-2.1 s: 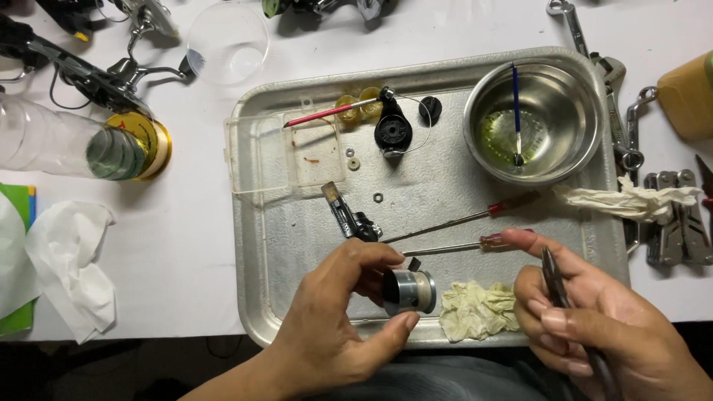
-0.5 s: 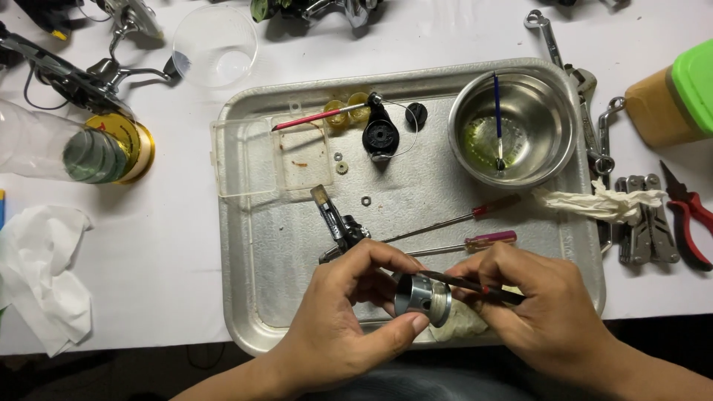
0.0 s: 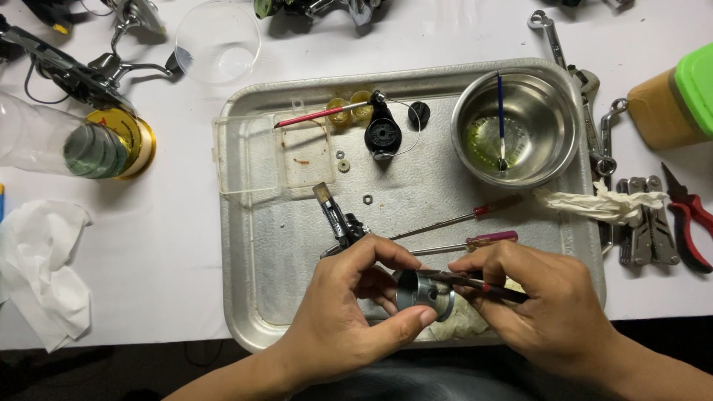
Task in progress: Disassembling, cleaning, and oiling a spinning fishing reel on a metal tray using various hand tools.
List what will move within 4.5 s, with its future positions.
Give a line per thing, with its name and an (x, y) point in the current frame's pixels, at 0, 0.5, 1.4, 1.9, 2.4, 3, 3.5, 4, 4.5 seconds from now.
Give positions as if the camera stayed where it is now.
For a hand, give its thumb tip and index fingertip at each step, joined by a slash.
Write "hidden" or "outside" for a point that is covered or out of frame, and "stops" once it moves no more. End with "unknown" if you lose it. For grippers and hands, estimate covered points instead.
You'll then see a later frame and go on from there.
left hand: (432, 315)/(416, 273) (434, 307)/(412, 273) (432, 300)/(415, 274) (433, 302)/(415, 274) (433, 306)/(419, 280) (428, 298)/(417, 275) (425, 296)/(422, 274) (420, 298)/(425, 273) (430, 303)/(428, 277)
right hand: (462, 296)/(497, 295) (466, 288)/(486, 287) (461, 292)/(462, 288) (466, 297)/(468, 293) (467, 298)/(475, 295) (455, 294)/(490, 293) (475, 297)/(505, 298) (480, 298)/(493, 300) (467, 304)/(498, 300)

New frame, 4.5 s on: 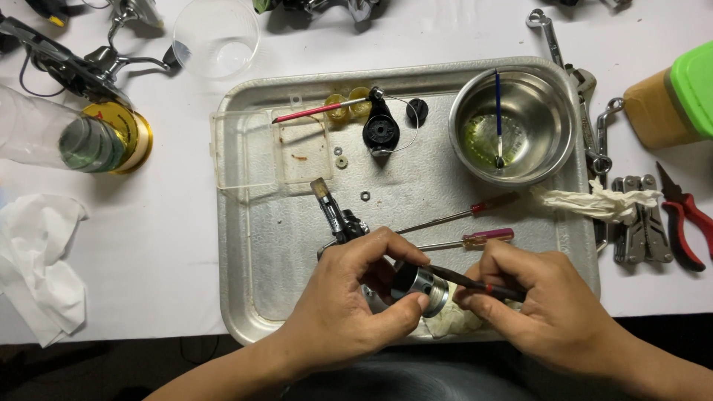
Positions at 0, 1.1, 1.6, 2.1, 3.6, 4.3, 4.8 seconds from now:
silver reel spool: (420, 287) (424, 287) (420, 280) (419, 276) (418, 277) (369, 276) (401, 253)
black-handled needle-nose pliers: (485, 286) (482, 281) (477, 277) (470, 272) (491, 254) (474, 240) (513, 264)
left hand: (427, 298)/(425, 272) (432, 295)/(427, 267) (430, 288)/(420, 261) (434, 285)/(415, 261) (432, 288)/(408, 276) (374, 290)/(346, 284) (441, 272)/(443, 260)
right hand: (463, 300)/(494, 296) (465, 293)/(500, 288) (467, 288)/(491, 281) (461, 279)/(473, 270) (469, 259)/(504, 267) (463, 259)/(493, 256) (504, 274)/(526, 259)

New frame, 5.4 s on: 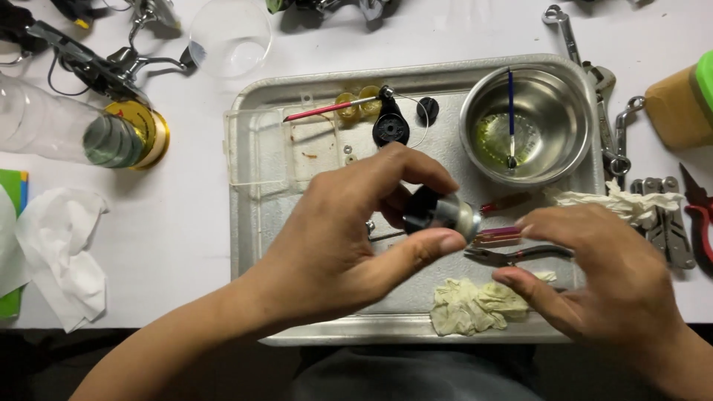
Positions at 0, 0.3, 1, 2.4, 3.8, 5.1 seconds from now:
silver reel spool: (443, 215) (445, 221) (435, 172) (450, 176) stops
left hand: (458, 241)/(449, 193) (458, 247)/(439, 194) (320, 251)/(323, 248) (384, 255)/(386, 250) (420, 250)/(424, 245) (432, 291)/(431, 292)
right hand: (497, 278)/(528, 228) (448, 252)/(471, 217) (446, 182)/(432, 170) (451, 232)/(457, 242) (435, 249)/(433, 250) (436, 296)/(432, 279)

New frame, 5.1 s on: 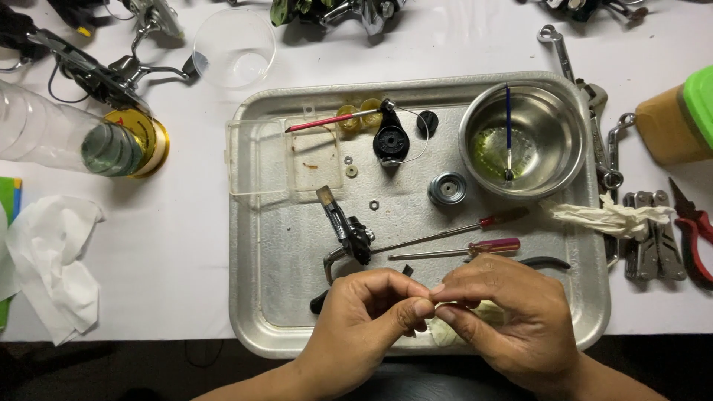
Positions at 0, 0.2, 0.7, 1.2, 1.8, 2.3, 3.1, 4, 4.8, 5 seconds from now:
left hand: (432, 305)/(430, 306) (431, 305)/(433, 308) (436, 311)/(433, 312) (442, 322)/(439, 323) (407, 308)/(401, 302) (417, 302)/(408, 302) (412, 301)/(406, 301) (419, 311)/(416, 314) (432, 336)/(428, 318) (432, 331)/(422, 321)
right hand: (436, 310)/(432, 294) (442, 307)/(441, 292) (455, 322)/(446, 304) (455, 339)/(455, 318) (435, 300)/(436, 303) (419, 297)/(423, 302) (429, 300)/(428, 295) (422, 324)/(427, 304) (435, 344)/(433, 339) (435, 335)/(431, 333)

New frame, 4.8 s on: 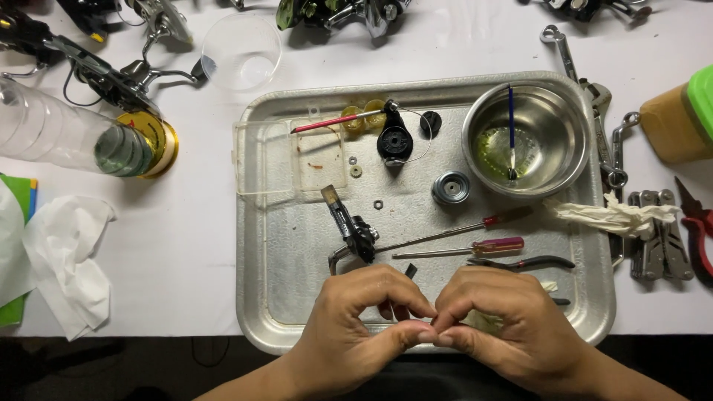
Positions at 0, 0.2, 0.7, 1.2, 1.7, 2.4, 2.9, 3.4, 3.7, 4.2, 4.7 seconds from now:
black reel body with crank handle: (359, 238) (359, 238) (359, 238) (359, 238) (359, 238) (359, 238) (359, 236) (381, 246) (383, 251) (382, 219) (399, 195)
left hand: (435, 330)/(432, 313) (436, 327)/(426, 317) (434, 306)/(434, 309) (432, 292)/(434, 298) (432, 292)/(433, 294) (437, 301)/(440, 305) (346, 254)/(333, 227) (376, 256)/(374, 230) (403, 273)/(395, 235) (406, 238)/(404, 220) (394, 172)/(404, 175)
right hand: (439, 339)/(437, 334) (438, 330)/(434, 328) (445, 309)/(451, 298) (448, 307)/(445, 293) (452, 301)/(443, 285) (447, 317)/(447, 299) (473, 291)/(471, 292) (478, 278)/(483, 286) (474, 278)/(480, 284) (492, 246)/(492, 250) (453, 208)/(456, 210)

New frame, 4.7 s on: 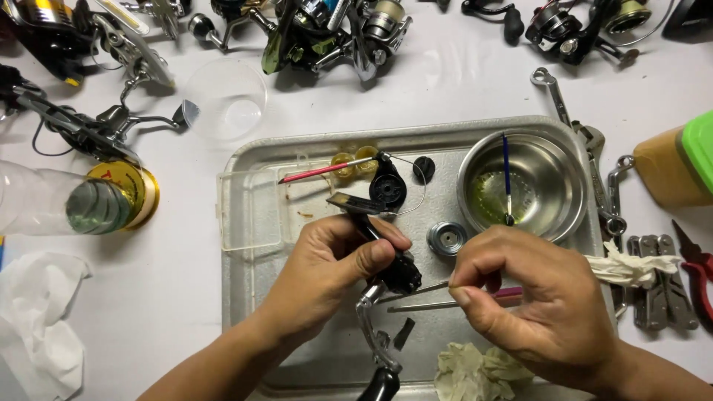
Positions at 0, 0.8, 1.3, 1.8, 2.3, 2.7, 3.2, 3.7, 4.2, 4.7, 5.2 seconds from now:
black reel body with crank handle: (397, 271) (410, 293) stops
left hand: (391, 245)/(401, 243) (403, 264)/(413, 268) (406, 265)/(416, 270) (412, 265)/(414, 274) (411, 264)/(414, 276) (412, 265)/(413, 266) (409, 270)/(414, 266) (410, 278)/(409, 267) (403, 268)/(409, 262) (402, 264)/(414, 263) (400, 259)/(412, 261)
right hand: (457, 291)/(459, 291) (449, 304)/(447, 299) (452, 302)/(449, 298) (445, 301)/(445, 300) (439, 303)/(440, 299) (439, 302)/(439, 293) (441, 300)/(440, 295) (442, 301)/(440, 293) (436, 300)/(440, 287) (442, 302)/(442, 286) (443, 297)/(444, 284)

